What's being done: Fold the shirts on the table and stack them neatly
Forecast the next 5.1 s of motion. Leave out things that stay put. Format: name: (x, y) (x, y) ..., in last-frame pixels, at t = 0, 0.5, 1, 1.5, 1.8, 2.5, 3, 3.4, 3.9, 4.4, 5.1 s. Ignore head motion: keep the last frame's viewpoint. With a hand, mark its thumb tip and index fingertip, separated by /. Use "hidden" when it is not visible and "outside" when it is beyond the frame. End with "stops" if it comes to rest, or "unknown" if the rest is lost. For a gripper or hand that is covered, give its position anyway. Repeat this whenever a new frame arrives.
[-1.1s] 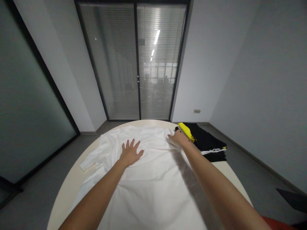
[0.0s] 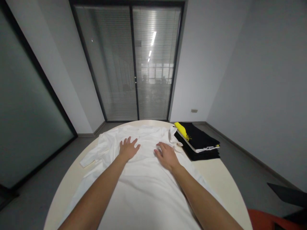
white T-shirt: (143, 176) (143, 181) (141, 182) (142, 179) (141, 180) (142, 180) (142, 182) (141, 186) (139, 180) (136, 172) (135, 167)
left hand: (139, 145)/(137, 139) (125, 145)/(127, 142) (108, 146)/(109, 144) (122, 142)/(120, 141) (144, 159)/(144, 153) (144, 152)/(144, 154) (155, 170)/(156, 159) (158, 188)/(155, 166) (155, 161)/(151, 152) stops
right hand: (156, 150)/(157, 146) (160, 157)/(162, 149) (158, 160)/(163, 149) (158, 154)/(163, 146) (160, 153)/(163, 146) (162, 151)/(161, 152) (160, 155)/(162, 147) (160, 165)/(164, 153) (163, 144)/(164, 141) (158, 134)/(158, 134) (161, 128)/(162, 126)

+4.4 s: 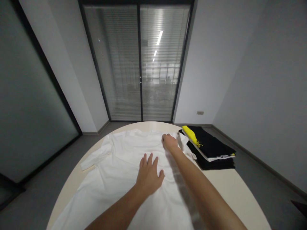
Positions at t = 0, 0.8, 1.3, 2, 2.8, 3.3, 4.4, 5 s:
white T-shirt: (140, 180) (139, 173) (140, 176) (138, 179) (137, 184) (137, 186) (135, 181) (135, 182)
left hand: (162, 171)/(158, 158) (162, 169)/(158, 157) (153, 156)/(152, 153) (126, 144)/(123, 140) (184, 218)/(188, 188) (182, 208)/(184, 186) (165, 169)/(162, 156) unknown
right hand: (164, 138)/(164, 138) (167, 132)/(167, 129) (166, 135)/(167, 134) (168, 141)/(168, 141) (169, 144)/(168, 142) (166, 149)/(167, 143) (188, 143)/(187, 145) (181, 131)/(183, 125)

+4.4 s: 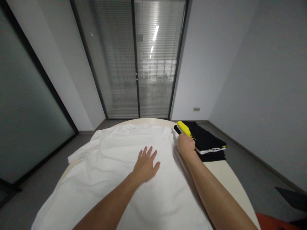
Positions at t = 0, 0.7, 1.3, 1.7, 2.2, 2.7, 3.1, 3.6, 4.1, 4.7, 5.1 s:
right hand: (182, 138)/(181, 139) (175, 126)/(178, 120) (167, 152)/(165, 140) (177, 153)/(174, 150) (168, 145)/(166, 140) unknown

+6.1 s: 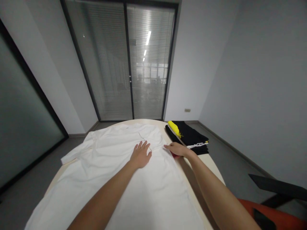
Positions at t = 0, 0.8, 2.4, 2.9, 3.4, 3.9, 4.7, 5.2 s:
white T-shirt: (124, 177) (127, 175) (124, 177) (122, 176) (118, 176) (118, 175) (129, 173) (137, 172)
left hand: (150, 152)/(149, 144) (184, 196)/(190, 189) unknown
right hand: (162, 145)/(169, 153) (169, 160)/(174, 165) (165, 146)/(169, 148) (158, 135)/(160, 135) (136, 149)/(135, 144) (142, 144)/(140, 141) (154, 144)/(155, 145) (160, 139)/(161, 139)

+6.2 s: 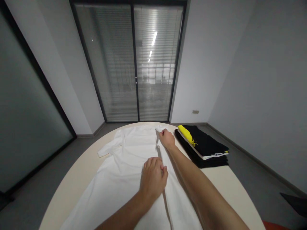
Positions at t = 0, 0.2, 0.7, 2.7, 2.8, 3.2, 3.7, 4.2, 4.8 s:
white T-shirt: (142, 178) (141, 178) (142, 180) (142, 192) (140, 188) (142, 190) (149, 185) (149, 186) (151, 187)
left hand: (163, 168)/(164, 171) (158, 170)/(158, 171) (161, 175)/(159, 168) outside unknown
right hand: (161, 133)/(162, 134) (157, 136)/(157, 136) (159, 140)/(158, 140) (164, 154)/(162, 149) (164, 154)/(162, 149) (171, 149)/(169, 146) (173, 146)/(171, 144) (165, 146)/(166, 142) (169, 148)/(169, 143)

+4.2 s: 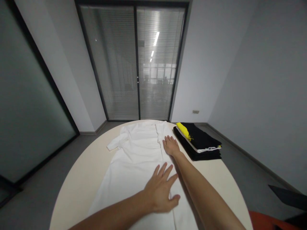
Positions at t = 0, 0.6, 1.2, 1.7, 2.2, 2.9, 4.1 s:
left hand: (180, 200)/(179, 174) (159, 159)/(157, 150) (116, 140)/(115, 141) (102, 140)/(99, 135) (107, 144)/(103, 136) (102, 139)/(100, 135) (134, 149)/(133, 143)
right hand: (164, 141)/(165, 137) (167, 143)/(168, 138) (167, 143)/(168, 138) (167, 142)/(166, 137) (113, 229)/(102, 196) (118, 202)/(114, 180) (149, 148)/(150, 142)

